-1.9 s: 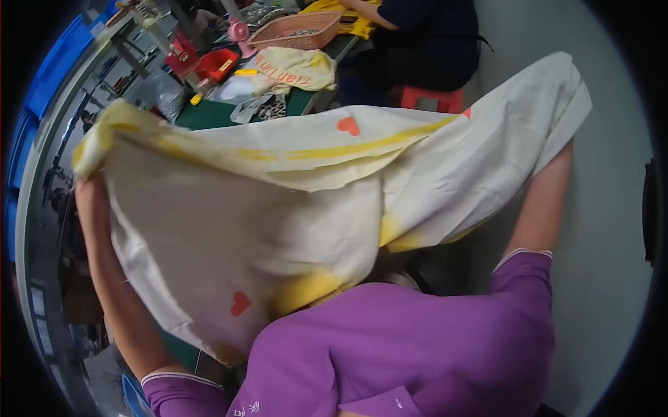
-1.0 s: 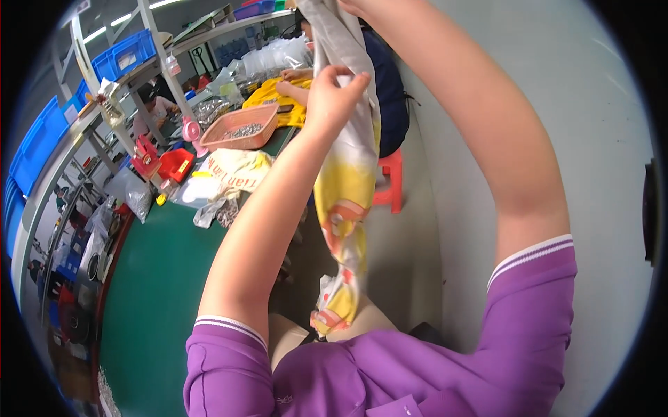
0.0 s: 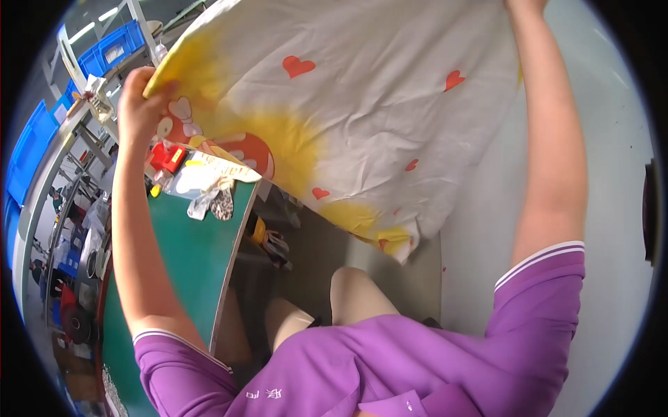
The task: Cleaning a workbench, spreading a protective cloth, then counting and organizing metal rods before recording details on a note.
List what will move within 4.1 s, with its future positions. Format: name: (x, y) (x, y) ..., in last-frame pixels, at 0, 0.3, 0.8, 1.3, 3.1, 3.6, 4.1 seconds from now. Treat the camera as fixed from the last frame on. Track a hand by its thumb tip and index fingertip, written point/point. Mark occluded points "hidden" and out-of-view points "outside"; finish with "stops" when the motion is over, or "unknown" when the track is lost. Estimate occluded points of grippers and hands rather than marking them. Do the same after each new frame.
white and yellow cloth with hearts: (355, 120) (349, 146) (348, 161) (372, 148) hidden (381, 180) (334, 291)
left hand: (171, 91)/(165, 87) (185, 124)/(210, 140) (213, 179)/(214, 174) (187, 154)/(188, 159) unknown

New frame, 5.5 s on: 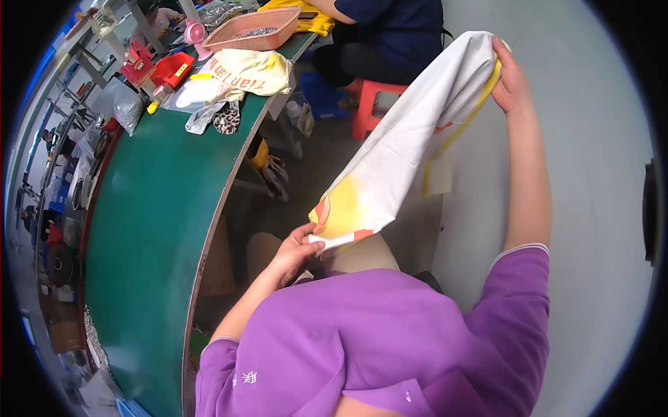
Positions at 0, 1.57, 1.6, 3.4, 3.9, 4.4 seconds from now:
white and yellow cloth with hearts: (402, 151) (389, 237) (389, 234) (236, 306) (164, 323) (201, 272)
left hand: (321, 244)/(319, 225) (253, 307)/(261, 318) (256, 310)/(262, 319) (164, 389)/(139, 376) unknown
right hand: (493, 37)/(480, 34) (552, 214)/(548, 199) (554, 205)/(549, 189) (448, 14)/outside outside (187, 31)/(197, 22)

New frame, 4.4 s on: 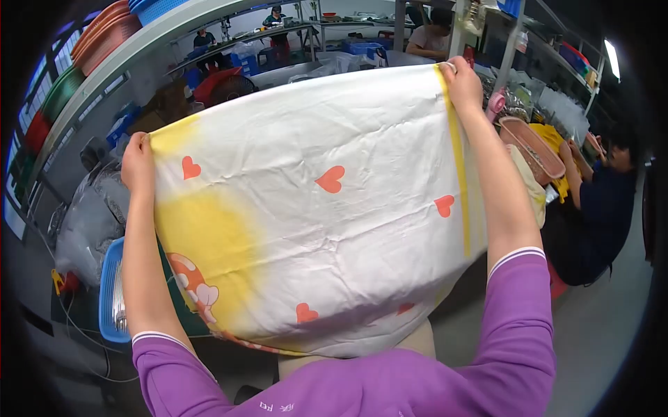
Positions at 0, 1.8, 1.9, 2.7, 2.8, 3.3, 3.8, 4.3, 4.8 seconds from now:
white and yellow cloth with hearts: (318, 208) (322, 230) (324, 231) (319, 240) (319, 236) (324, 228) (314, 229) (324, 231) (324, 232)
left hand: (147, 134)/(146, 135) (182, 277)/(172, 286) (188, 286)/(180, 297) (181, 354)/(179, 350) (176, 337)/(174, 332) (207, 218)/(190, 224) (202, 189)/(196, 192) (223, 219)/(214, 207) (267, 271)/(257, 246)
right hand: (441, 63)/(448, 63) (412, 171)/(408, 160) (416, 169)/(412, 157) (402, 231)/(403, 209) (413, 220)/(414, 198) (391, 155)/(405, 151) (387, 136)/(392, 135) (372, 168)/(375, 153) (353, 247)/(348, 219)

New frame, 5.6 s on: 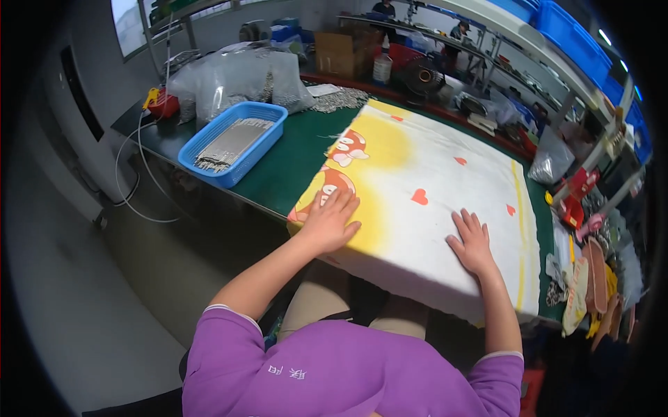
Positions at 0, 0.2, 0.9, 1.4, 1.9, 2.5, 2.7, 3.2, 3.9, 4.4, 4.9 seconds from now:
bunch of metal rods: hidden hidden (242, 149) (239, 153) (242, 148) (251, 127) (274, 99) (437, 145) (444, 150) stops
left hand: (356, 224)/(355, 198) (307, 217)/(307, 208) (197, 162)/(189, 151) (194, 162)/(188, 152) (195, 163)/(192, 153) (196, 164)/(192, 154) (190, 167)/(188, 156) (181, 169)/(182, 159) (186, 166)/(189, 157) (196, 163)/(193, 154) (194, 162)/(192, 150)
right hand: (450, 241)/(456, 216) (453, 242)/(459, 220) (264, 153)/(230, 144) (255, 150)/(239, 142) (254, 152)/(247, 146) (242, 136)/(238, 134) (262, 110)/(259, 105) (423, 147)/(421, 131) (341, 127)/(332, 102) (248, 147)/(226, 140) (264, 146)/(249, 144)

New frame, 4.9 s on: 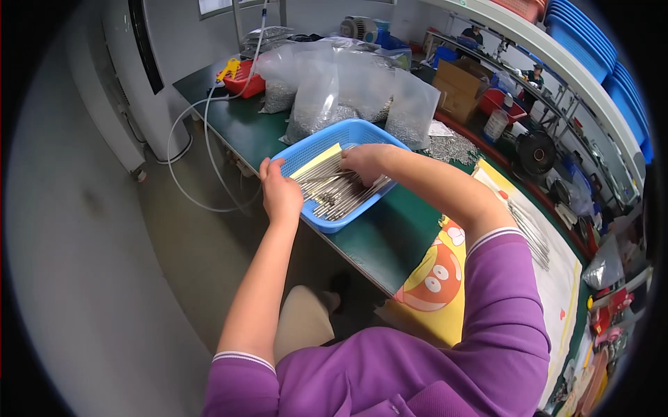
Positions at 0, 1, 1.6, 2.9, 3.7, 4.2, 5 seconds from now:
blue plastic basket: (339, 174) (343, 171) (329, 162) (320, 163) (347, 173) (340, 174) (339, 175)
bunch of metal rods: (344, 175) (363, 154) (549, 203) (530, 245) (528, 257) hidden hidden
bunch of metal rods: hidden hidden hidden hidden (332, 178) (352, 188) (357, 184)
left hand: (282, 177)/(280, 160) (280, 174)/(280, 158) (262, 163)/(266, 151) (254, 165)/(260, 153) (285, 176)/(290, 166) (287, 176)/(292, 166) (295, 172)/(299, 163)
right hand: (368, 181)/(348, 171) (353, 161)/(348, 153) (523, 199)/(530, 193) (515, 246)/(519, 228) (340, 177)/(325, 160) (370, 193)/(347, 174) (374, 187)/(353, 175)

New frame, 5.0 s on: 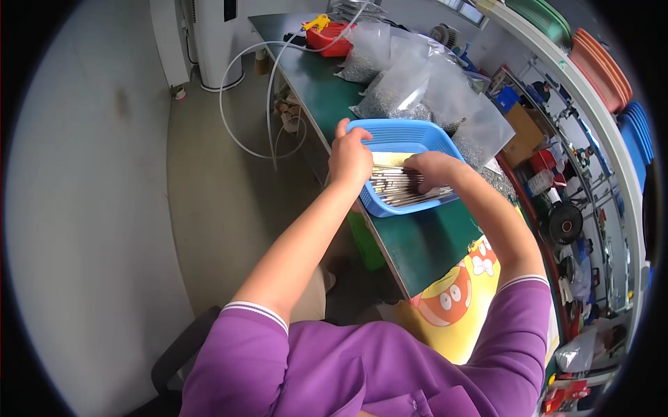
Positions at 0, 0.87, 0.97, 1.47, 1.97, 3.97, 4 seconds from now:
blue plastic basket: (404, 167) (402, 169) (408, 168) (394, 155) (401, 154) (402, 164) (402, 164)
bunch of metal rods: (407, 181) (414, 142) (424, 139) (576, 266) (532, 322) hidden hidden
yellow paper note: (390, 160) (390, 160) (390, 160) (390, 160) (390, 160) (385, 139) (385, 139)
left hand: (359, 147)/(366, 139) (358, 143)/(363, 138) (358, 143)/(363, 138) (334, 131)/(345, 126) (342, 122)/(348, 117) (379, 172)/(374, 164) (378, 171)/(373, 164)
right hand: (423, 191)/(406, 172) (424, 154)/(425, 144) (433, 150)/(436, 139) (567, 254)/(572, 253) (522, 319)/(523, 318) (409, 202)/(393, 164) (410, 202)/(393, 164)

